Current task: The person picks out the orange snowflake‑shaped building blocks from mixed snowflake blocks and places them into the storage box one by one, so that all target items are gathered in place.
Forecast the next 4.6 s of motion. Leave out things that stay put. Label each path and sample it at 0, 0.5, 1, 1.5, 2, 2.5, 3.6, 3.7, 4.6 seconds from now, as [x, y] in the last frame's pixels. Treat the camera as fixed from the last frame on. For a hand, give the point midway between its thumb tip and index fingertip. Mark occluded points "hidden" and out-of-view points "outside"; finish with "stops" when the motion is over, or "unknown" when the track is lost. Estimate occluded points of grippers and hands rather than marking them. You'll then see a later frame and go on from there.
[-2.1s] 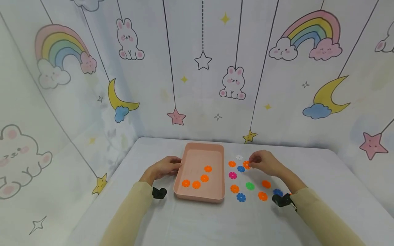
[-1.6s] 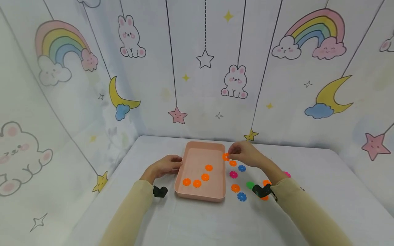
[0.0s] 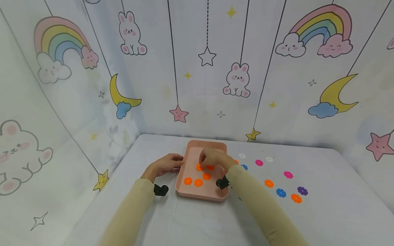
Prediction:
orange snowflake block: [269, 183] [269, 183] [269, 183] [269, 183] [269, 183] [270, 183] [253, 171] [249, 168] [204, 156]
right hand: [202, 168] [207, 164] [234, 165] [264, 174] [271, 184] [272, 184] [256, 170] [252, 168] [207, 156]

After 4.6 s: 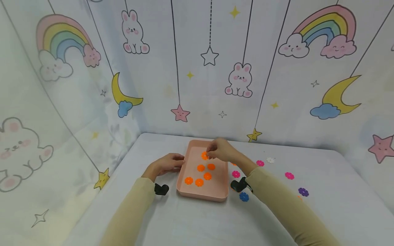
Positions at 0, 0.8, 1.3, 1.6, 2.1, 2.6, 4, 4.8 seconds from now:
orange snowflake block: [205, 156] [195, 161] stops
orange snowflake block: [234, 163] [234, 163] [234, 163] [234, 163] [234, 163] [234, 163] [236, 162] [220, 151]
right hand: [208, 155] [198, 160] [199, 160] [201, 158] [217, 155] [238, 158] [239, 161] [224, 151]

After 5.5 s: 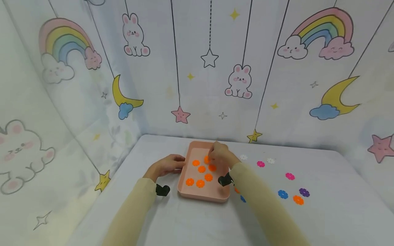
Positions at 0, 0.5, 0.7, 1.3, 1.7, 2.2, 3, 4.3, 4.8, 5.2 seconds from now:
orange snowflake block: [299, 200] [299, 200] [299, 200] [299, 200] [299, 200] [299, 200] [299, 199] [260, 175] [230, 174] [214, 180]
right hand: [211, 158] [210, 160] [210, 160] [218, 155] [238, 156] [270, 168] [302, 199] [264, 174] [232, 175] [217, 179]

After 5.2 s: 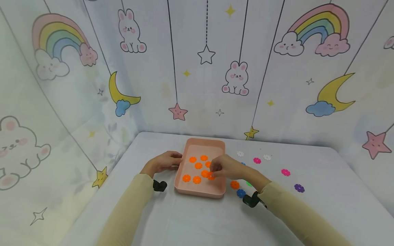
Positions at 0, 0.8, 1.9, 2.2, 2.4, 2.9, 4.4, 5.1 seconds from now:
orange snowflake block: [235, 184] [235, 184] [235, 184] [235, 184] [235, 184] [235, 184] [213, 156] [213, 157]
right hand: [213, 176] [208, 181] [237, 172] [241, 180] [239, 183] [237, 185] [214, 155] [217, 153]

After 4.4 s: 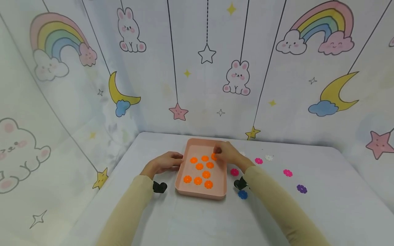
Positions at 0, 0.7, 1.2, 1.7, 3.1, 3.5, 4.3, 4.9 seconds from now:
orange snowflake block: [265, 194] [265, 194] [265, 194] [265, 194] [266, 193] [252, 178] [209, 152] [201, 150]
right hand: [215, 155] [218, 153] [241, 161] [265, 187] [268, 193] [254, 178] [212, 152] [204, 149]

